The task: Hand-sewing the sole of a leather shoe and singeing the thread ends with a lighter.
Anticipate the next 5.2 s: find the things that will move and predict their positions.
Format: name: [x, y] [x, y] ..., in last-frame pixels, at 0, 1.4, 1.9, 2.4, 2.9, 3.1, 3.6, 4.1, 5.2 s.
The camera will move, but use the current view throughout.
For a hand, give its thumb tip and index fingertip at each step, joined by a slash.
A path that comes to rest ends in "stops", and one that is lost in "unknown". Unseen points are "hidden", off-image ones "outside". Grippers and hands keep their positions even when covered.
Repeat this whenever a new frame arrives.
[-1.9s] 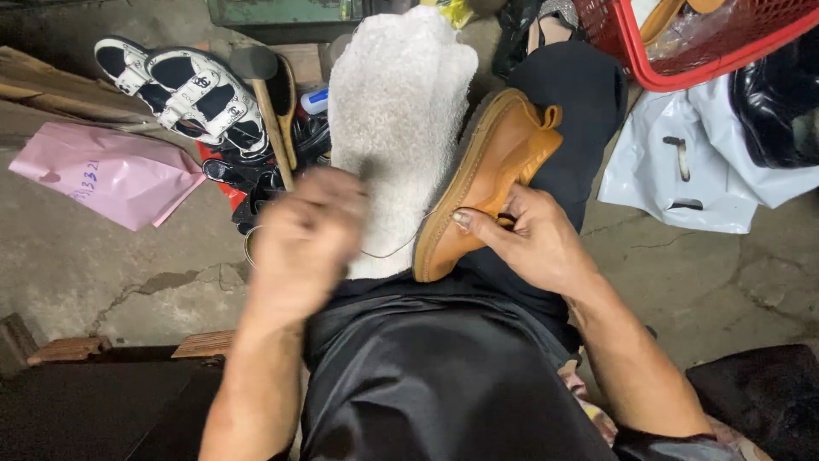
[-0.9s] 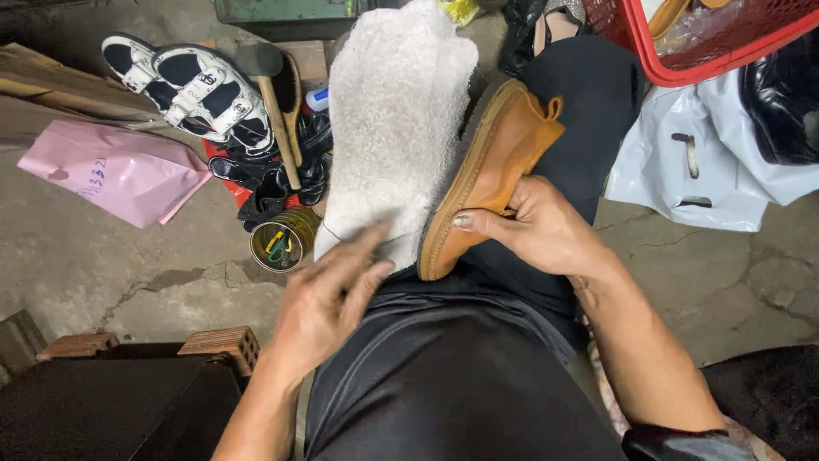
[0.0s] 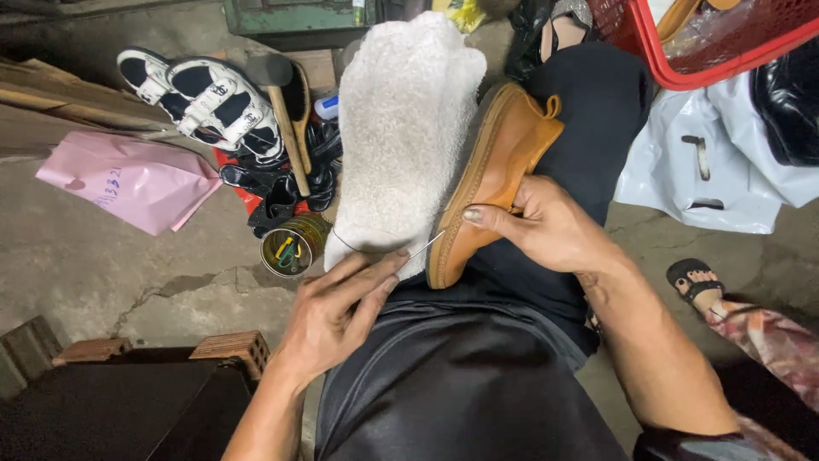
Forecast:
tan leather shoe: [493, 179] [490, 176] [491, 169] [525, 129] [525, 129] [525, 129] [525, 129] [483, 181] [483, 183]
wooden-handled sewing awl: [390, 260] [396, 230] [397, 209] [364, 219] [364, 219] [364, 219] [364, 219] [387, 217] hidden
dark sewing thread: [348, 243] hidden hidden [666, 183] [593, 204] [632, 199] [659, 222] [424, 210] [430, 206]
left hand: [393, 279]/[413, 258] [381, 245]/[431, 230] [410, 220]/[432, 220] [577, 243]/[587, 84] [578, 217]/[564, 111] [588, 202]/[596, 197] [585, 192]/[574, 196] [410, 234]/[402, 219] [389, 228]/[418, 222]
right hand: [466, 213]/[455, 205] [467, 205]/[468, 220] [474, 182]/[496, 209] [656, 154]/[623, 138] [599, 212]/[581, 223] [630, 230]/[608, 217] [665, 242]/[632, 233] [507, 192]/[496, 184] [503, 200]/[509, 219]

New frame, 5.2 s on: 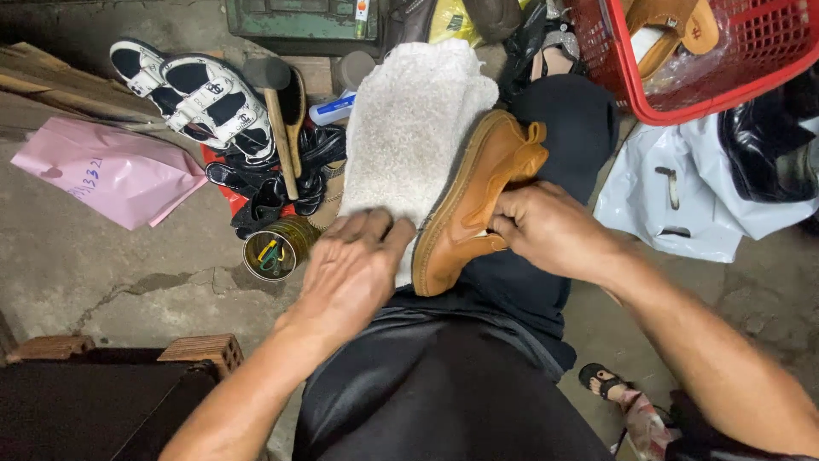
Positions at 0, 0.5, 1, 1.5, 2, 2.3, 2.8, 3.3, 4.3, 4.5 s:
tan leather shoe: [473, 201] [472, 202] [480, 207] [489, 178] [491, 178] [499, 175] [490, 189] [484, 202] stops
wooden-handled sewing awl: hidden [371, 233] [335, 230] [326, 229] [315, 247] [272, 265] [187, 300] [144, 309] [380, 268] [408, 263]
dark sewing thread: [424, 220] [405, 230] [396, 229] [390, 229] [391, 236] [387, 251] [369, 254] [369, 243] [393, 236] [630, 189]
left hand: [382, 239]/[410, 235] [420, 255]/[361, 232] [387, 256]/[338, 237] [358, 237]/[338, 240] [374, 260]/[361, 207] [380, 235]/[387, 239] [223, 298]/[213, 346] [198, 283]/[202, 265] [340, 275]/[345, 205] [411, 252]/[422, 216]
right hand: [491, 218]/[496, 236] [485, 202]/[492, 224] [536, 216]/[560, 240] [419, 239]/[431, 208] [407, 217]/[407, 211] [411, 236]/[418, 195] [413, 266]/[434, 210] [549, 245]/[551, 241] [743, 126]/[758, 158] [770, 129]/[775, 131]

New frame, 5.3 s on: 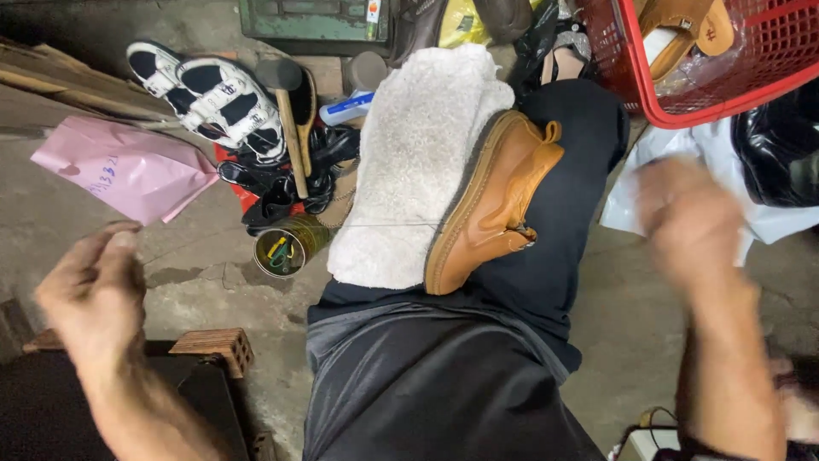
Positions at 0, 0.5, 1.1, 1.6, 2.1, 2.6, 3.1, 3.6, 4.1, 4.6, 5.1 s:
tan leather shoe: [493, 202] [494, 201] [505, 208] [507, 208] [581, 211] [584, 214] [556, 214] [551, 196] [650, 198] [696, 204] [710, 272]
wooden-handled sewing awl: [409, 263] [407, 263] [403, 278] [408, 295] [414, 334] [478, 284] [434, 228] [346, 96] hidden hidden hidden
lighter with red top: [374, 13] [374, 13] [374, 13] [374, 13] [374, 13] [374, 13] [374, 13] [374, 13] [372, 12] [414, 34] [651, 142]
dark sewing thread: [384, 225] [361, 229] [361, 251] [430, 192] stops
left hand: [130, 237]/[136, 228] [422, 254]/[429, 221] [414, 261]/[433, 249] [433, 276]/[438, 252] [466, 296]/[479, 284] [527, 249]/[520, 253] [456, 202]/[456, 206] [359, 85]/[356, 92] [369, 32]/[358, 30] [402, 61]/[392, 43] [569, 180]/[599, 151]
right hand: [630, 175]/[651, 186] [770, 75]/[733, 111] [681, 53]/[676, 86] [513, 231]/[501, 232] [561, 260]/[563, 236] [557, 260]/[555, 241] [553, 244]/[583, 273] [556, 203]/[548, 197] [675, 189]/[672, 181] [735, 192]/[729, 185] [774, 289]/[750, 296]

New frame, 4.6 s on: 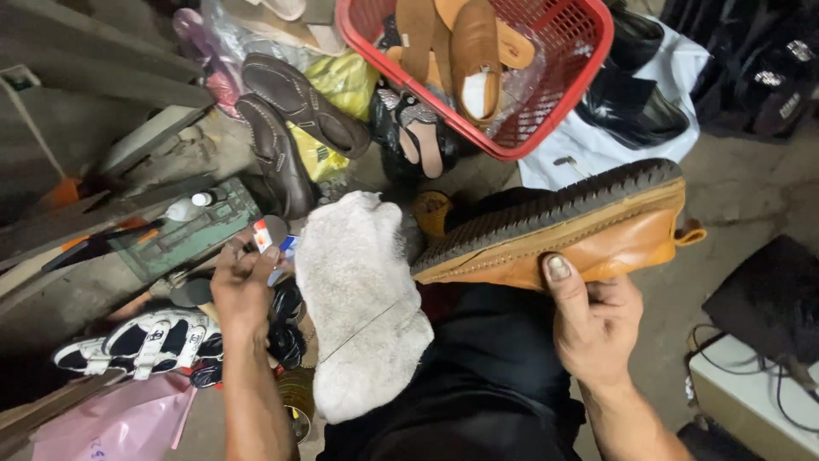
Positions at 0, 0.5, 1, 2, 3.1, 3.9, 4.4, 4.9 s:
tan leather shoe: [563, 233] [634, 287] [741, 445] outside outside [806, 446] [772, 377] [603, 227]
lighter with red top: [264, 239] [445, 320] [757, 439] [779, 456] [782, 458] [777, 433] [687, 404] [439, 289]
left hand: [272, 251]/[258, 239] [427, 332]/[435, 296] [694, 390]/[687, 432] [723, 426]/[695, 441] [736, 424]/[711, 447] [710, 426]/[726, 389] [663, 387]/[652, 367] [455, 271]/[458, 252]
right hand: [556, 266]/[551, 255] [635, 321]/[626, 327] [686, 445]/[698, 442] [713, 458]/outside [691, 445]/[698, 447] [746, 446]/[742, 429] [723, 398]/outside [589, 271]/[575, 269]

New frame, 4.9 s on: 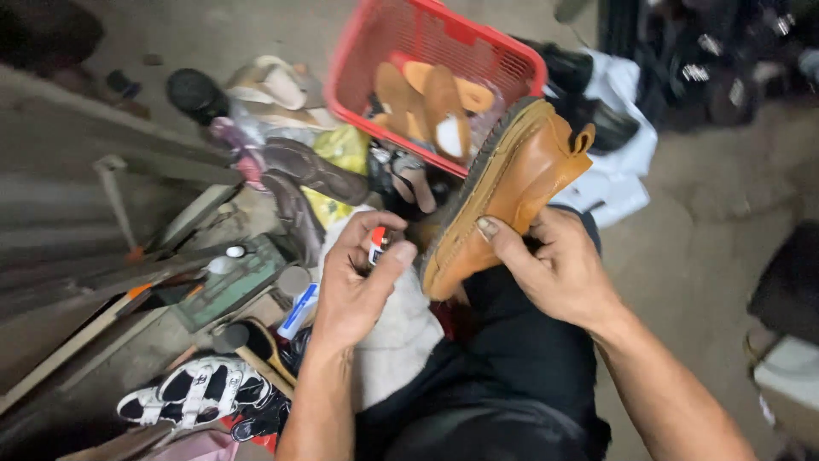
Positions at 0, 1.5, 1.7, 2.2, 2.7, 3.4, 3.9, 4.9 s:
tan leather shoe: [505, 192] [264, 68] [265, 76] [278, 85] [290, 94] [288, 94] [274, 82] [298, 86]
lighter with red top: [376, 247] [219, 125] [213, 124] [209, 106] [205, 96] [205, 95] [178, 120] [242, 283]
left hand: [399, 243]/[404, 232] [216, 119]/[250, 145] [208, 117]/[247, 143] [202, 104]/[245, 130] [196, 96]/[241, 123] [195, 93]/[240, 123] [214, 116]/[218, 111] [254, 279]/[254, 284]
right hand: [503, 228]/[496, 231] [248, 109]/[248, 103] [248, 115]/[250, 112] [264, 126]/[276, 132] [277, 131]/[286, 134] [279, 132]/[296, 140] [277, 113]/[274, 115] [296, 113]/[314, 125]

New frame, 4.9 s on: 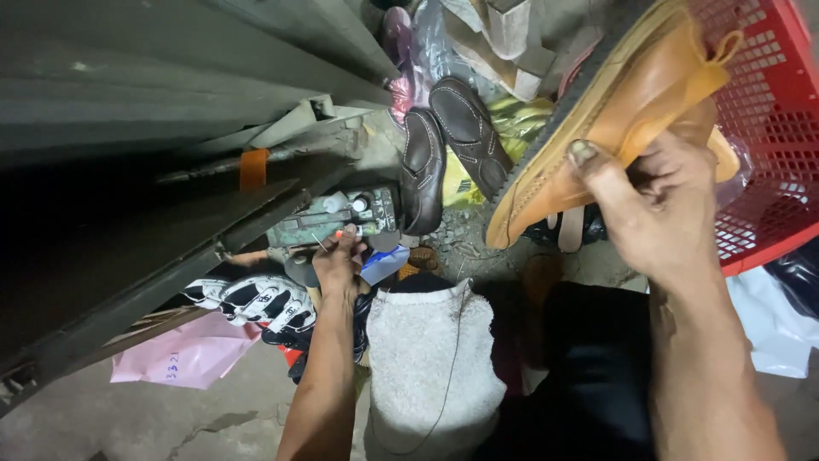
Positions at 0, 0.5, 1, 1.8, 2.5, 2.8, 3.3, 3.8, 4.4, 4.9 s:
tan leather shoe: [612, 118] [599, 174] outside outside outside outside outside outside outside outside
wooden-handled sewing awl: [326, 252] hidden hidden outside outside outside outside outside outside outside
left hand: [353, 230]/[351, 236] [340, 254]/[338, 252] outside outside outside outside outside outside/[465, 457] outside outside
right hand: [578, 152]/[591, 182] [567, 208]/[607, 243] outside outside/[535, 446] outside outside outside outside outside outside

